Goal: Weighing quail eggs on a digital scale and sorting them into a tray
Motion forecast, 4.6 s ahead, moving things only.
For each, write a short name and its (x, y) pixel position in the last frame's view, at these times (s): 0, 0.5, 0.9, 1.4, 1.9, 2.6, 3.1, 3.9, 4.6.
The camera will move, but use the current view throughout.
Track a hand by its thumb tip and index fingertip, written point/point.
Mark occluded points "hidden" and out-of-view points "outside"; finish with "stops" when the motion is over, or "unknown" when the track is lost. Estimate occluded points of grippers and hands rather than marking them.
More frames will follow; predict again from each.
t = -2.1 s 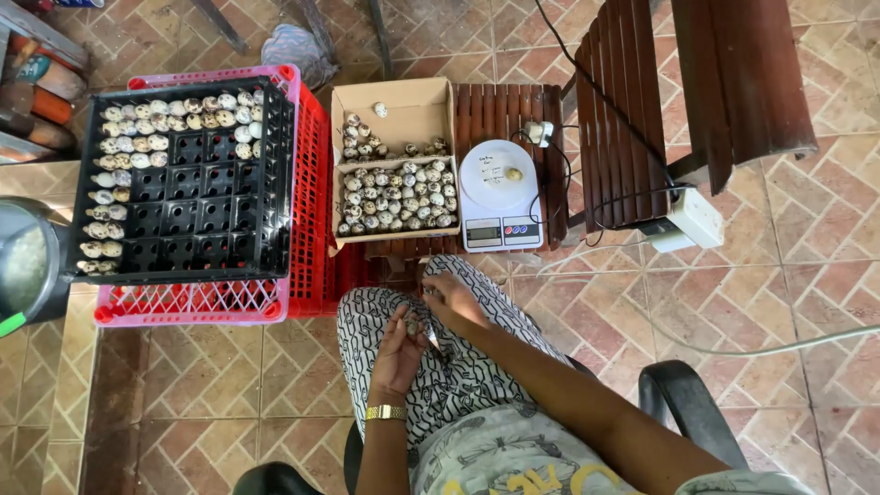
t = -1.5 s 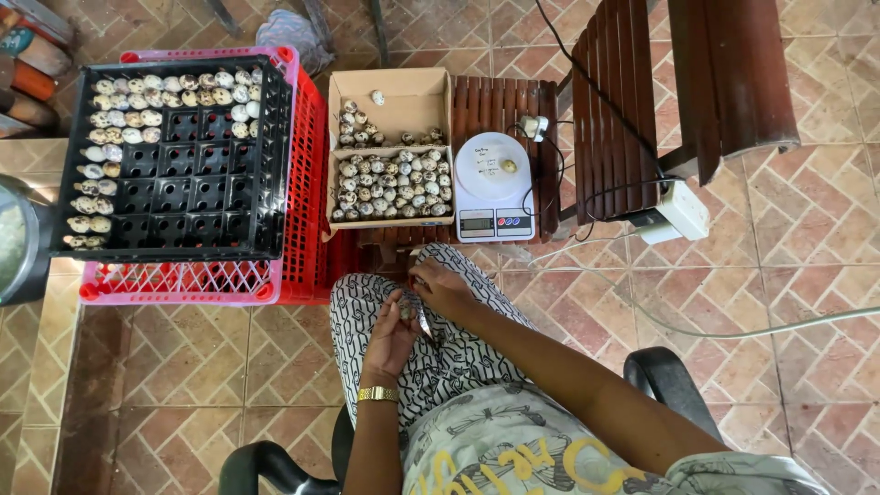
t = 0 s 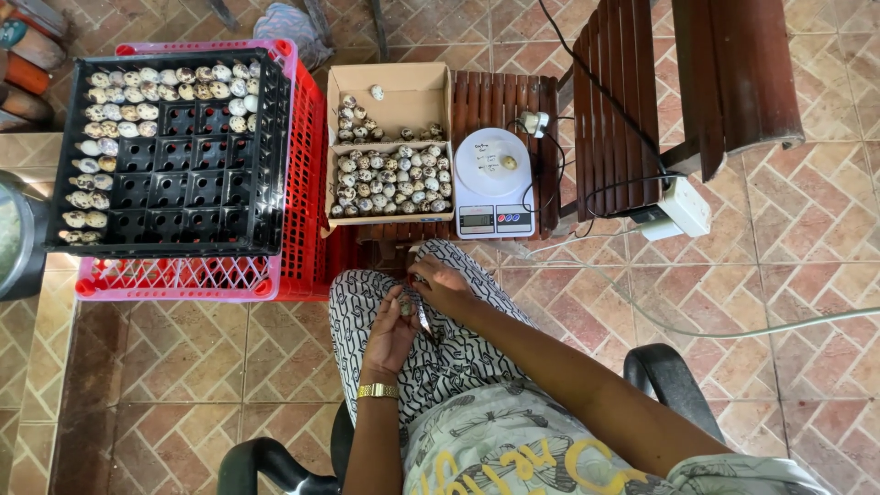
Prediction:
right hand: (413, 283)/(412, 276) (425, 253)/(424, 241) (499, 159)/(504, 154) (513, 158)/(518, 152) (510, 158)/(518, 152) (511, 156)/(521, 153) (522, 158)/(523, 152) (500, 142)/(513, 130) (417, 176)/(425, 170)

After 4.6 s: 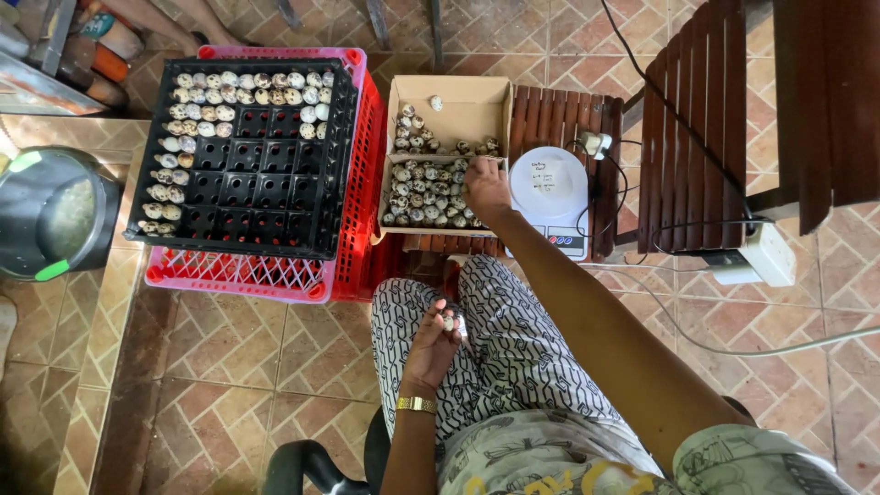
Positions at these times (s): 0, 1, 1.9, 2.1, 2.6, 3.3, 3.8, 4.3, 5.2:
pale speckled quail egg: (448, 323) (447, 324) (454, 318) (458, 302) (559, 173) (545, 182) (543, 189) stops
right hand: (464, 189)/(473, 183) (451, 326)/(459, 318) (448, 333)/(451, 324) (449, 312)/(460, 305) (556, 173)/(564, 170) (541, 186)/(549, 181) (542, 193)/(549, 184) (517, 214)/(519, 207) (456, 299)/(461, 292)

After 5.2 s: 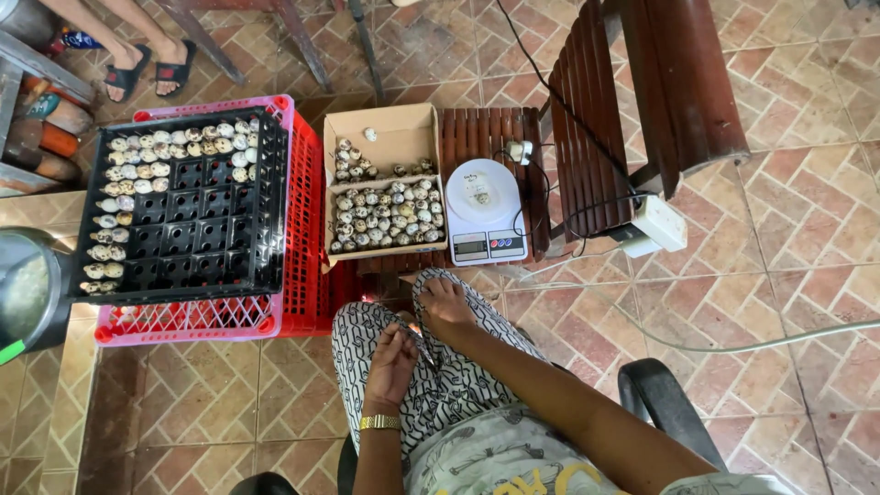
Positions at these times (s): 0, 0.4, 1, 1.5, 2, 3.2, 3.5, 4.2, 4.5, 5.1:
pale speckled quail egg: (481, 198) (481, 198) (481, 198) (481, 198) (481, 198) (481, 198) (484, 196) (430, 220) (429, 226) hidden
right hand: (419, 311)/(423, 303) (421, 310)/(426, 303) (422, 309)/(427, 304) (430, 315)/(425, 305) (431, 314)/(427, 305) (492, 194)/(495, 188) (484, 196)/(495, 189) (434, 224)/(441, 215) (432, 231)/(437, 223) (419, 292)/(417, 280)

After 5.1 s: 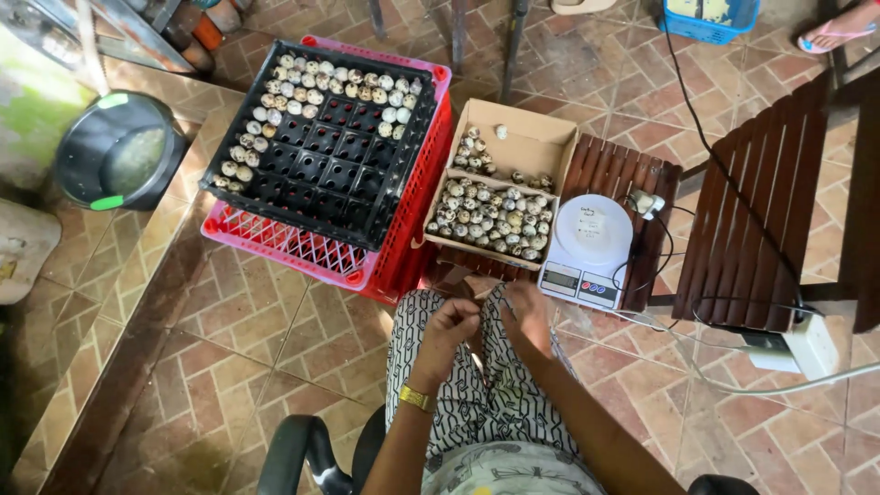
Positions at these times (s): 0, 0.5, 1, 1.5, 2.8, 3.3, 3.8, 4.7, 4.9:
cream speckled quail egg: (397, 132) (397, 132) hidden hidden hidden (514, 270) (533, 256) (591, 276) (599, 268)
dark-spotted quail egg: (385, 129) (385, 129) (385, 129) (385, 129) (385, 129) (385, 129) (385, 127) (385, 123) (383, 102)
left hand: (481, 320)/(479, 310) (405, 170)/(407, 164) (398, 134)/(400, 128) (394, 134)/(398, 128) (462, 157)/(463, 160) (510, 265)/(521, 243) (422, 144)/(426, 138) (389, 126)/(381, 121) (384, 104)/(375, 100)
right hand: (502, 299)/(504, 287) (487, 315)/(493, 314) (487, 314)/(492, 315) (486, 314)/(489, 315) (509, 278)/(504, 280) (526, 251)/(514, 250) (539, 264)/(536, 258) (585, 272)/(592, 273) (592, 266)/(600, 265)

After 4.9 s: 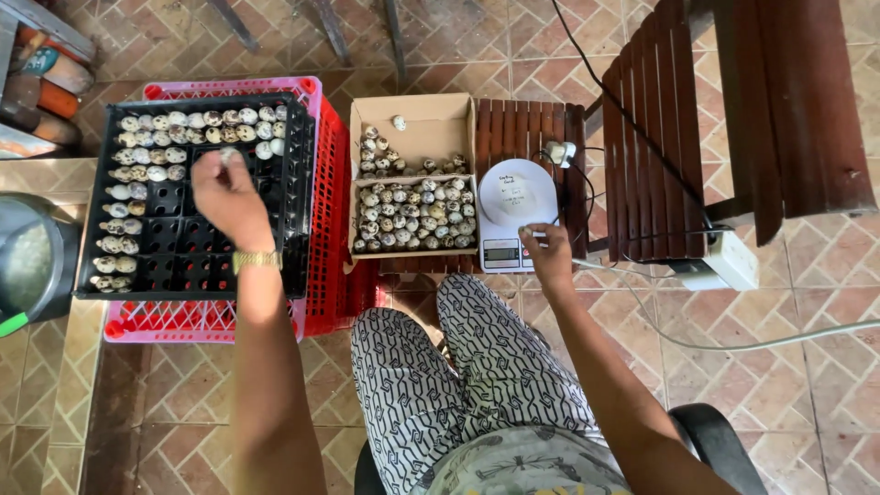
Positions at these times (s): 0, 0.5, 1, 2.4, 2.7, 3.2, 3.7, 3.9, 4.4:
cream speckled quail egg: (527, 234) (525, 185) (523, 185) (526, 195) stops
dark-spotted quail egg: (228, 157) (371, 331) (381, 337) stops
left hand: (236, 154)/(223, 155) (362, 334)/(372, 322) (374, 346)/(379, 330) (374, 330)/(379, 317) stops
right hand: (522, 233)/(529, 229) (522, 184)/(529, 183) (519, 186)/(524, 183) (425, 330)/(420, 316) (424, 333)/(421, 321) (427, 331)/(421, 325) (430, 322)/(423, 314) (450, 284)/(445, 274) (523, 223)/(523, 215)

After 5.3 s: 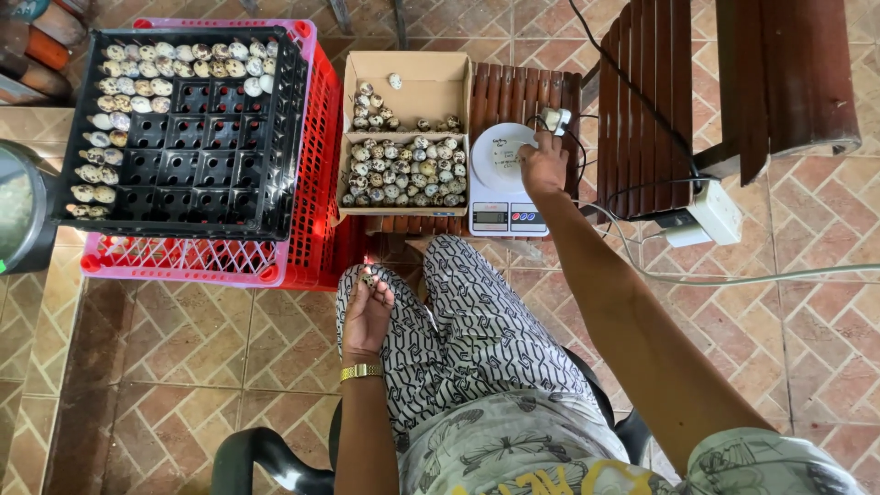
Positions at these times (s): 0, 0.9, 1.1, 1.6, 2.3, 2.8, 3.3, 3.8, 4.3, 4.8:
cream speckled quail egg: (523, 155) (523, 160) (507, 160) (458, 159) (446, 151) hidden hidden hidden hidden hidden
dark-spotted quail egg: (370, 274) (369, 278) (370, 279) (370, 277) (369, 275) (373, 278) (400, 281) (400, 280) (401, 280) (418, 259)
left hand: (360, 283)/(366, 268) (361, 283)/(367, 268) (362, 284)/(368, 269) (362, 283)/(368, 268) (363, 283)/(367, 266) (367, 282)/(369, 263) (394, 283)/(394, 265) stops
right hand: (522, 160)/(522, 157) (524, 161)/(530, 155) (523, 161)/(531, 155) (452, 167)/(457, 162) (443, 169)/(449, 159) (427, 194)/(426, 181) (401, 285)/(408, 272) (398, 289)/(403, 276) (397, 290)/(403, 272) (411, 267)/(417, 253)

